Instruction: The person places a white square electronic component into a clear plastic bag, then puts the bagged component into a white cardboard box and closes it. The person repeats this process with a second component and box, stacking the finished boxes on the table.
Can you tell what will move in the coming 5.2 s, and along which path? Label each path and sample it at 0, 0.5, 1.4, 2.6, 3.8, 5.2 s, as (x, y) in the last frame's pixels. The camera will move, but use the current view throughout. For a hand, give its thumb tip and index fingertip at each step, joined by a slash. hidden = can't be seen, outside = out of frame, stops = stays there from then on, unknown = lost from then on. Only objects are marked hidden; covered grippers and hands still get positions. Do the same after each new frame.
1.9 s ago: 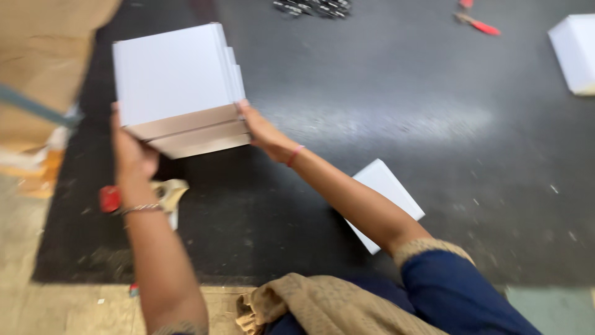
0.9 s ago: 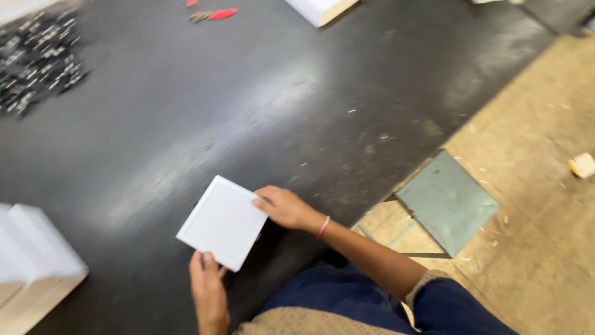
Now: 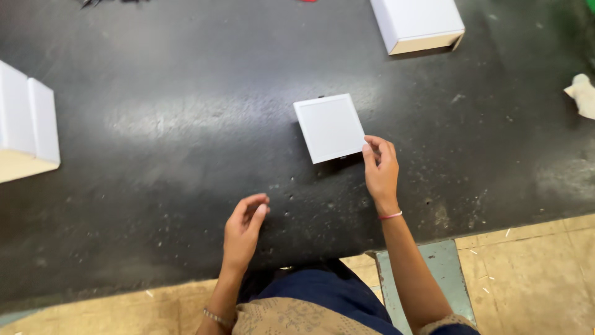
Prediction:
left hand: (261, 208)/(262, 197) (250, 270)/(255, 263) outside outside outside outside
right hand: (366, 146)/(366, 138) (285, 294)/(282, 286) outside outside outside outside

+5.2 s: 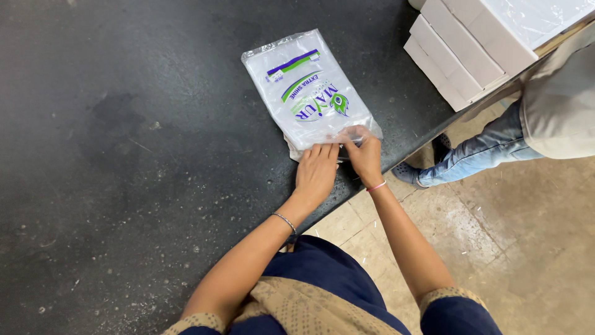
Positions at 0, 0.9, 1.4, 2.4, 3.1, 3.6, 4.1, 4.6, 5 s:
clear plastic bag: (353, 136) (398, 137) (453, 169) (215, 254) outside outside outside outside outside
left hand: (335, 165)/(335, 140) (345, 156)/(337, 128) (348, 168)/(344, 148) (171, 216)/(184, 211) outside outside outside outside outside
right hand: (344, 136)/(345, 132) (459, 125)/(445, 134) (509, 90)/(492, 98) (219, 210)/(212, 200) outside outside outside outside outside

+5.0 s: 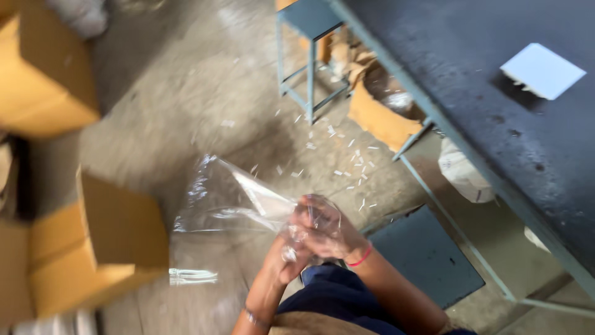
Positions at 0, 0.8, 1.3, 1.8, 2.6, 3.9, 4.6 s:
white square electronic component: (543, 72) (543, 72) (543, 72) (543, 72) (543, 72) (539, 78) (457, 89)
clear plastic bag: (256, 205) (426, 61) (443, 56) (437, 40) (432, 43) (430, 41) (429, 39)
left hand: (306, 227)/(312, 215) (379, 59)/(377, 64) (428, 23)/(425, 24) (452, 43)/(459, 15) (428, 82)/(446, 62) (451, 60)/(453, 59) (456, 64)/(459, 57)
right hand: (317, 233)/(304, 209) (398, 76)/(435, 52) (423, 70)/(461, 62) (420, 79)/(456, 63) (433, 74)/(459, 59) (588, 78)/(579, 79) (481, 98)/(477, 96)

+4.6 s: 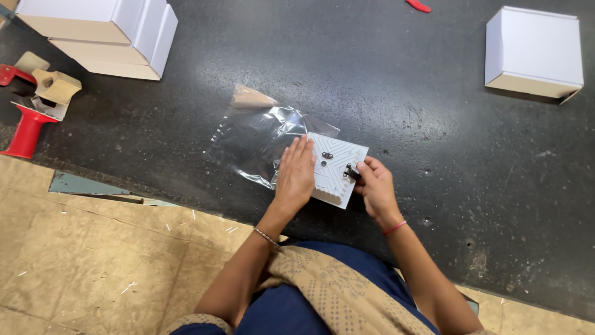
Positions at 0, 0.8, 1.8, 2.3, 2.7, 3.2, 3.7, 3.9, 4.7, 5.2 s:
white square electronic component: (333, 168) (296, 150) (277, 137) (284, 137) (279, 136) (287, 176) (297, 201) (295, 203) (307, 198) (292, 199)
clear plastic bag: (265, 144) (282, 146) (276, 142) (289, 149) (281, 147) (279, 167) (291, 184) (289, 186) (309, 183) (293, 178)
white cardboard box: (534, 53) (534, 53) (534, 53) (534, 53) (534, 53) (534, 53) (522, 53) (538, 47) (420, 113) (386, 83)
left hand: (314, 156)/(309, 139) (338, 174)/(336, 150) (318, 183)/(323, 159) (254, 156)/(273, 133) (269, 158)/(287, 147) (259, 152)/(263, 148) (271, 177)/(278, 177) (268, 178)/(273, 178) (290, 170)/(297, 168) (273, 164)/(279, 163)
right hand: (360, 163)/(354, 159) (334, 155)/(321, 151) (321, 147)/(310, 140) (315, 147)/(310, 137) (308, 148)/(300, 139) (447, 88)/(457, 81) (561, 88)/(572, 82) outside/(593, 71) (416, 7)/(419, 15) (333, 147)/(326, 150)

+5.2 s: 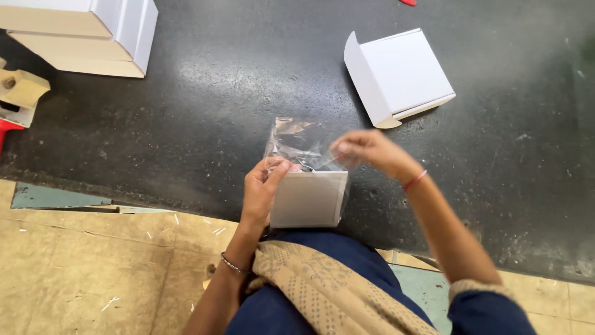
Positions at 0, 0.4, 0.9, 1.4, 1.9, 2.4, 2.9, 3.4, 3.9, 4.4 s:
white square electronic component: (308, 197) (310, 206) (305, 207) (309, 206) (310, 207) (311, 206) (327, 207) (325, 209) (324, 209) (332, 207)
clear plastic bag: (305, 177) (312, 186) (307, 188) (312, 192) (317, 194) (318, 193) (331, 196) (328, 200) (328, 203) (335, 203)
left hand: (286, 163)/(290, 162) (300, 157)/(301, 160) (302, 155)/(297, 151) (308, 156)/(305, 152) (319, 169)/(327, 164) (314, 157)/(312, 150) (352, 211)/(335, 166) (325, 179)/(324, 164) (314, 189)/(325, 188) (327, 200)/(326, 188)
right hand: (343, 143)/(335, 146) (331, 183)/(319, 175) (319, 191)/(311, 181) (325, 191)/(315, 181) (325, 191)/(332, 189) (320, 190)/(318, 183) (325, 186)/(319, 179) (322, 187)/(324, 181) (328, 184)/(324, 180) (335, 186)/(316, 173)

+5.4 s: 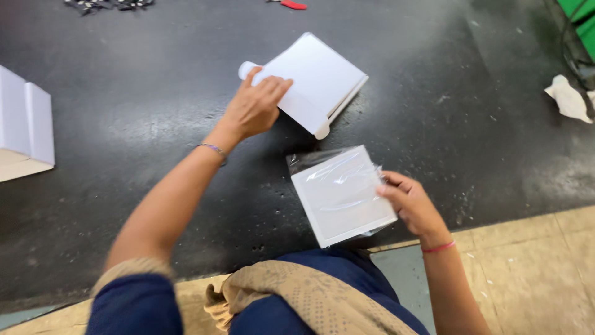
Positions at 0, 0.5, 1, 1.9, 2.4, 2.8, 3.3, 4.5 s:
white square electronic component: (344, 195) (366, 170) (279, 134) hidden hidden hidden hidden hidden
clear plastic bag: (341, 192) (363, 166) (280, 130) hidden hidden hidden hidden hidden
white cardboard box: (309, 84) (279, 127) (275, 121) (283, 140) (280, 148) (281, 141) (271, 86) (266, 72)
left hand: (271, 102)/(287, 84) (264, 60)/(269, 59) (259, 36)/(267, 28) (259, 180)/(258, 159) (254, 201)/(234, 171) (258, 192)/(236, 159) (222, 70)/(213, 67) (210, 43)/(210, 44)
right hand: (379, 189)/(372, 177) (407, 166)/(400, 143) (300, 154)/(286, 136) (348, 128)/(336, 120) (326, 192)/(331, 159) (328, 174)/(332, 146) (333, 61)/(328, 55) (322, 40)/(322, 33)

